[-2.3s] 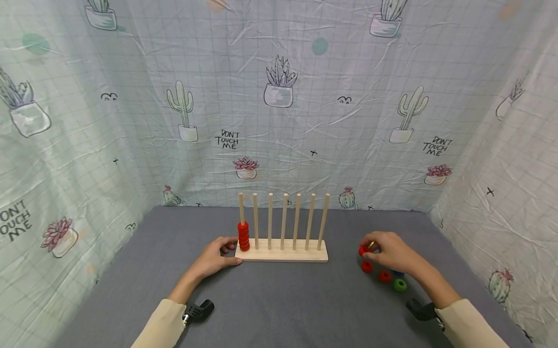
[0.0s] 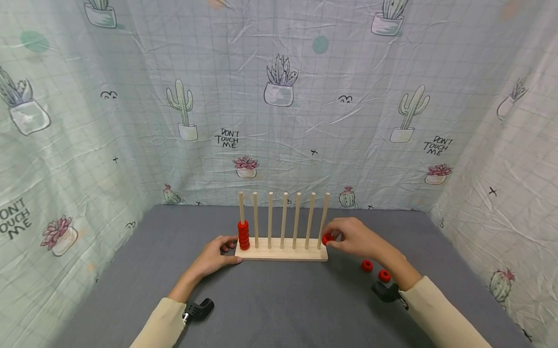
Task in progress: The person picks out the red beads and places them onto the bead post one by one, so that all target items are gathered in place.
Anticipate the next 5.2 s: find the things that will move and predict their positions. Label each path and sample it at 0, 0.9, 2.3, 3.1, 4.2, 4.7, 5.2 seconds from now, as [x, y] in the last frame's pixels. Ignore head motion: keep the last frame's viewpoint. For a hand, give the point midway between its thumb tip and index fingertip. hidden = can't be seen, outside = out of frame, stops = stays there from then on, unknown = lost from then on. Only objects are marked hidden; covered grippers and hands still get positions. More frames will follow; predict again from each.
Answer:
red bead: [327, 239] [313, 235] [294, 224] [280, 214] [263, 203] [254, 199] [247, 195]
right hand: [324, 243] [309, 240] [292, 228] [276, 218] [258, 206] [250, 201] [243, 198]

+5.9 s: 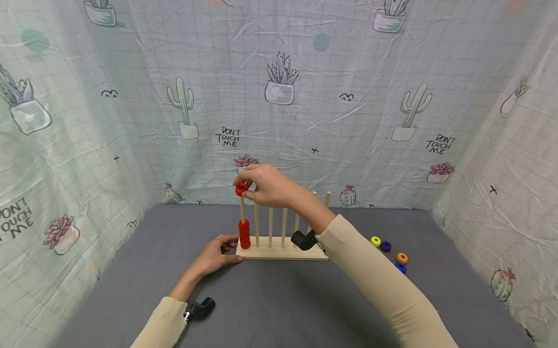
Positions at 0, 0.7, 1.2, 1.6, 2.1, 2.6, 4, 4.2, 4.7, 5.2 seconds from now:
red bead: [242, 189] [240, 188] [240, 188] [241, 189] [241, 190] [241, 191] [242, 201] [244, 218] stops
right hand: [236, 192] [235, 189] [235, 189] [236, 191] [236, 192] [236, 192] [236, 193] [237, 192] [246, 191] [257, 206]

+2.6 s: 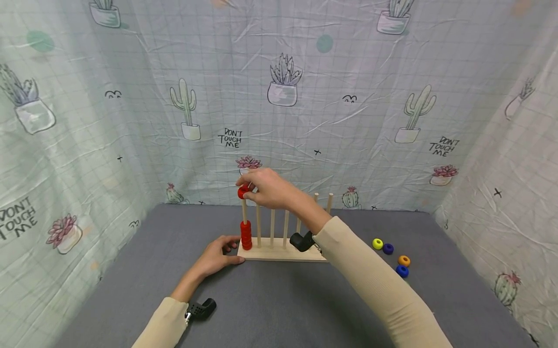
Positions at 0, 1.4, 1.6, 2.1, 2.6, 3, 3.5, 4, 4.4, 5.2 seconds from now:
red bead: [243, 192] [244, 202] [245, 219] stops
right hand: [238, 193] [238, 195] [239, 194] [248, 193] [259, 207] [273, 223] [292, 238] [315, 249] [337, 256] [366, 266]

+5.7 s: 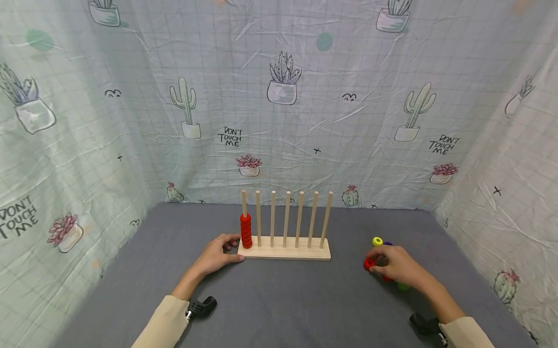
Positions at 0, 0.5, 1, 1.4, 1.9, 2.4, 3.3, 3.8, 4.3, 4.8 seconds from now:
red bead: [369, 264] [369, 264] [369, 263] [366, 259] [358, 255] [350, 252] [334, 247] [326, 246] [319, 245] [310, 244]
right hand: [366, 267] [365, 268] [365, 266] [363, 261] [354, 256] [346, 254] [330, 250] [322, 249] [315, 249] [306, 247]

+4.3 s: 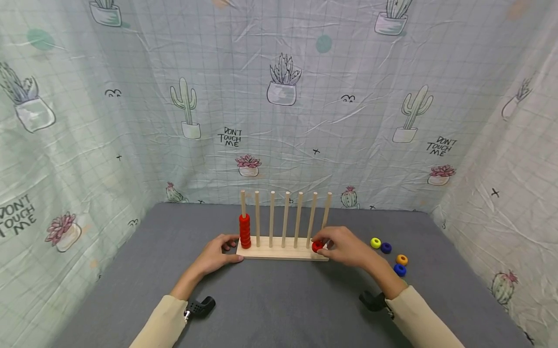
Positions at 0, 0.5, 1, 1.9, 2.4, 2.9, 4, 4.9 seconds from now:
red bead: [317, 246] [309, 244] [301, 241] [284, 234] [276, 229] [269, 223] [256, 202] [246, 186]
right hand: [314, 249] [305, 247] [297, 244] [281, 237] [272, 233] [264, 226] [252, 204] [241, 188]

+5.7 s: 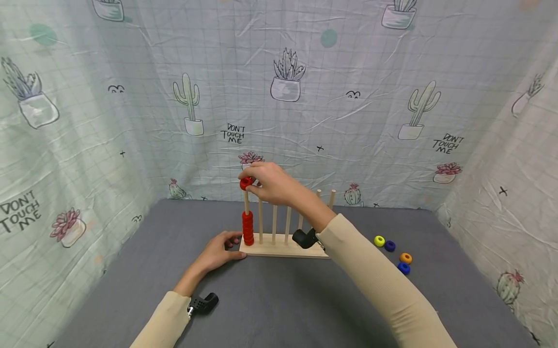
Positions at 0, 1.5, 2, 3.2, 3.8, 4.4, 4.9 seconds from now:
red bead: [246, 183] [247, 186] [246, 187] [247, 187] [246, 188] [246, 188] [247, 209]

